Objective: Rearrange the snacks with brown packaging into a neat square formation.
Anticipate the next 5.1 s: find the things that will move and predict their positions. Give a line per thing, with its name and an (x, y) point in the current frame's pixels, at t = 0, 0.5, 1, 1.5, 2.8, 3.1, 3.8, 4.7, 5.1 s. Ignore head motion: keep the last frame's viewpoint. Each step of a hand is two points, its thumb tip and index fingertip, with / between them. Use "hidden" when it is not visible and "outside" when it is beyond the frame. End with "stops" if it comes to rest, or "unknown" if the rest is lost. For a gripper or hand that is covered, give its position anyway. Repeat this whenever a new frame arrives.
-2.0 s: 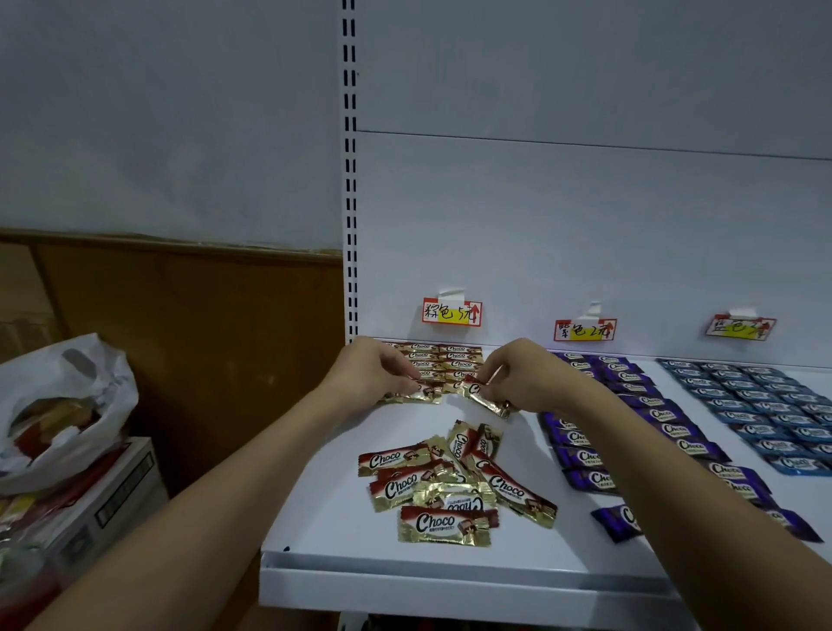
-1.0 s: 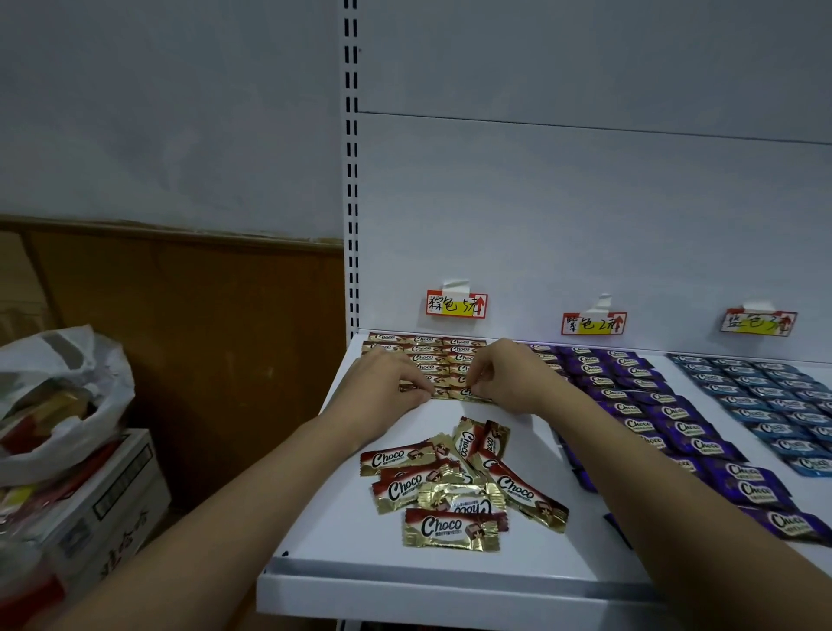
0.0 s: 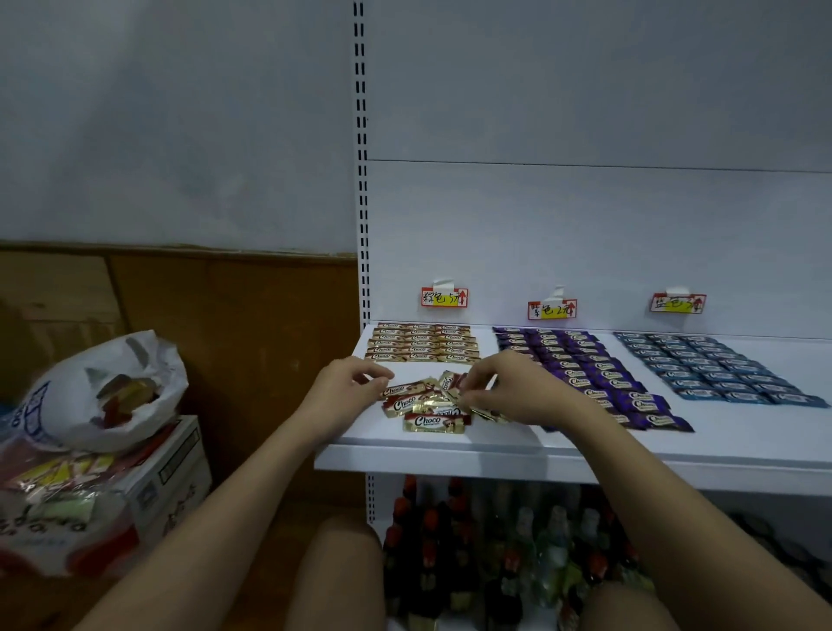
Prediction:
brown and gold Choco bar: (406, 389) (403, 390) (370, 370) (378, 361) hidden hidden hidden hidden hidden
brown and gold Choco bar: (434, 423) (436, 420) (437, 362) (425, 353) hidden hidden hidden (421, 355) (421, 355)
brown and gold Choco bar: hidden hidden hidden hidden hidden (419, 378) (417, 367) (392, 332) (401, 353)
brown and gold Choco bar: hidden hidden hidden hidden hidden (444, 380) (452, 350) (459, 343) (456, 359)
left hand: (387, 373)/(398, 371) (394, 385)/(400, 384) (360, 365)/(369, 356) (377, 357)/(383, 346) (431, 371)/(445, 367) (427, 380)/(430, 375) (400, 364)/(412, 357) (397, 340)/(401, 339) (409, 365)/(415, 349)
right hand: (460, 396)/(459, 398) (438, 425)/(435, 410) (440, 362)/(442, 357) (431, 352)/(429, 349) (444, 373)/(430, 371) (445, 381)/(435, 377) (463, 349)/(456, 346) (464, 342)/(463, 336) (461, 363)/(463, 357)

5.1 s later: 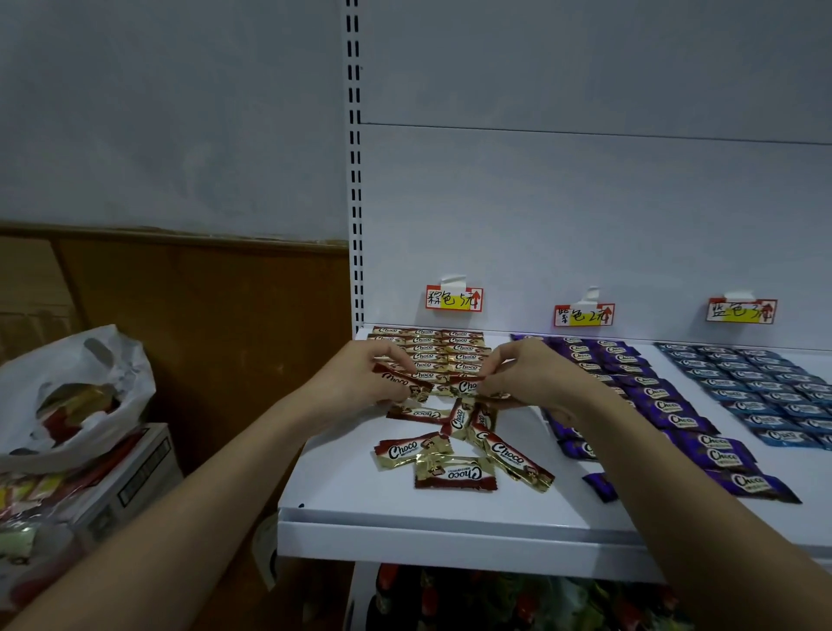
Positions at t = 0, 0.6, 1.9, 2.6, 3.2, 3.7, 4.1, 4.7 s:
brown and gold Choco bar: (402, 381) (387, 391) hidden (379, 400) stops
brown and gold Choco bar: (419, 414) (419, 414) (433, 422) (416, 382) (404, 377) (424, 398) stops
brown and gold Choco bar: (460, 416) (460, 416) (460, 416) (460, 416) (468, 421) (503, 399) (477, 381) (468, 400)
left hand: (411, 392)/(419, 373) (389, 382)/(396, 379) (432, 417)/(441, 409) (411, 385)/(414, 373) (398, 380)/(406, 364) (419, 389)/(426, 383) (430, 395)/(436, 382) (426, 397)/(436, 389)
right hand: (477, 390)/(481, 382) (476, 379)/(482, 377) (465, 402)/(455, 406) (510, 475)/(497, 446) (459, 420)/(457, 417) (491, 393)/(484, 386) (473, 370)/(470, 371) (464, 390)/(462, 392)

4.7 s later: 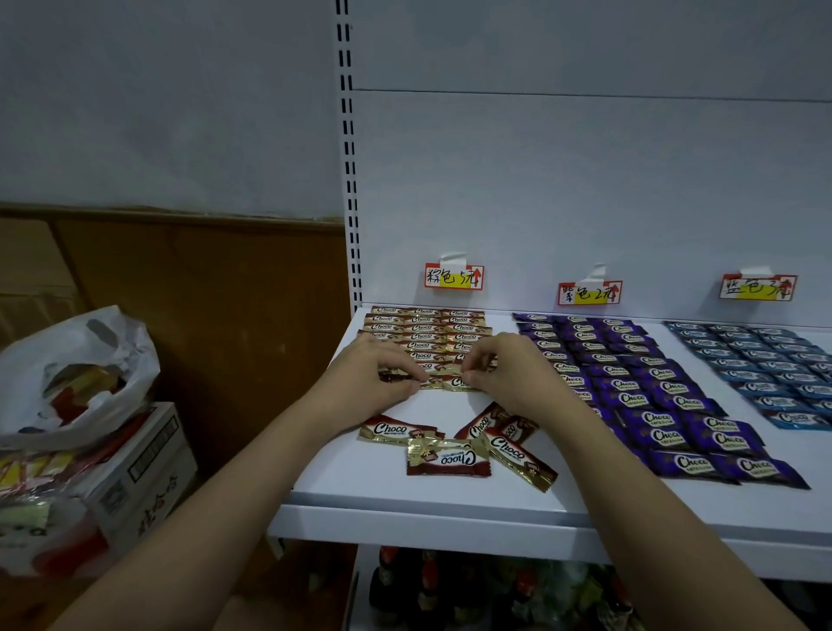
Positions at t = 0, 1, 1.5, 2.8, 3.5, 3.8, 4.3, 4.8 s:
brown and gold Choco bar: (397, 432) (400, 431) (364, 392) (351, 387) hidden hidden hidden hidden
brown and gold Choco bar: (449, 457) (443, 453) (456, 388) (405, 392) (415, 401) stops
brown and gold Choco bar: hidden hidden (405, 428) (405, 428) (409, 430) (404, 416) (402, 414) (386, 417)
brown and gold Choco bar: hidden hidden (449, 452) (449, 452) (445, 453) (441, 396) (469, 388) (471, 403)
left hand: (422, 378)/(432, 370) (394, 435)/(404, 420) (356, 399)/(366, 383) (366, 386)/(374, 371) (400, 421)/(411, 415) (394, 412)/(399, 404) (393, 415)/(406, 396) (380, 421)/(387, 397)
right hand: (462, 370)/(458, 372) (446, 475)/(436, 446) (453, 401)/(443, 378) (411, 386)/(405, 384) (434, 457)/(427, 442) (442, 394)/(440, 398) (475, 378)/(471, 382) (456, 409)/(448, 413)

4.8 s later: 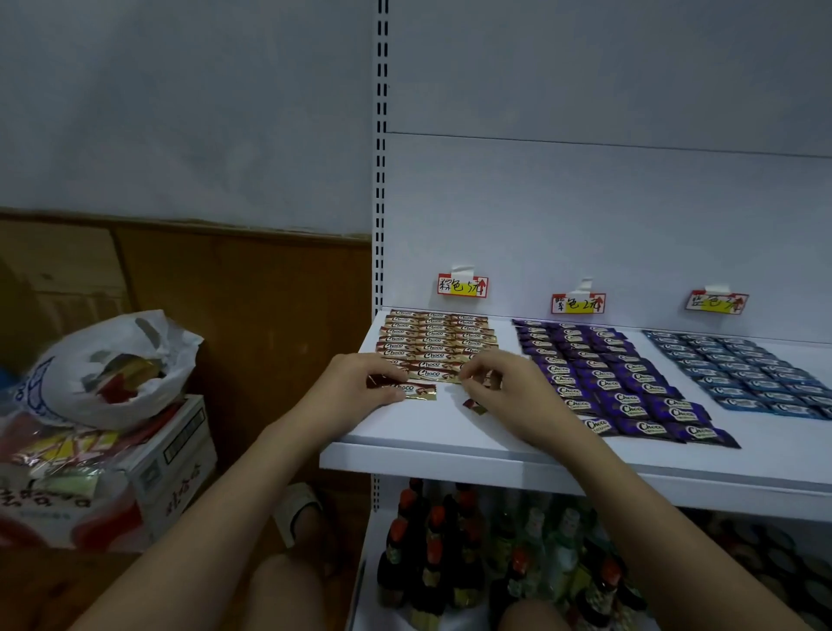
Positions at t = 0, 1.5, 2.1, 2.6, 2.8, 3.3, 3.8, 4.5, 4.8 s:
brown and gold Choco bar: (408, 389) (384, 379) stops
brown and gold Choco bar: (477, 403) (486, 401) (471, 403) (436, 391) (432, 382) (430, 378) (428, 382) stops
brown and gold Choco bar: hidden (526, 416) (493, 368) (485, 376) (492, 378) (484, 382) (483, 388) (481, 398) (481, 398)
brown and gold Choco bar: (521, 409) (521, 409) (521, 409) (521, 409) (521, 409) (521, 409) (521, 409) (499, 411) (478, 397)
left hand: (404, 390)/(410, 373) (480, 403)/(482, 388) (458, 406)/(471, 390) (419, 380)/(447, 374) (418, 370)/(440, 365) (442, 378)/(449, 368) (441, 381)/(451, 377) (452, 419)/(456, 402) (415, 441)/(402, 415)
right hand: (465, 382)/(459, 384) (518, 422)/(518, 414) (493, 364)/(496, 370) (490, 370)/(487, 372) (495, 372)/(488, 371) (487, 371)/(479, 374) (489, 370)/(482, 374) (483, 415)/(481, 401) (474, 386)/(465, 380)

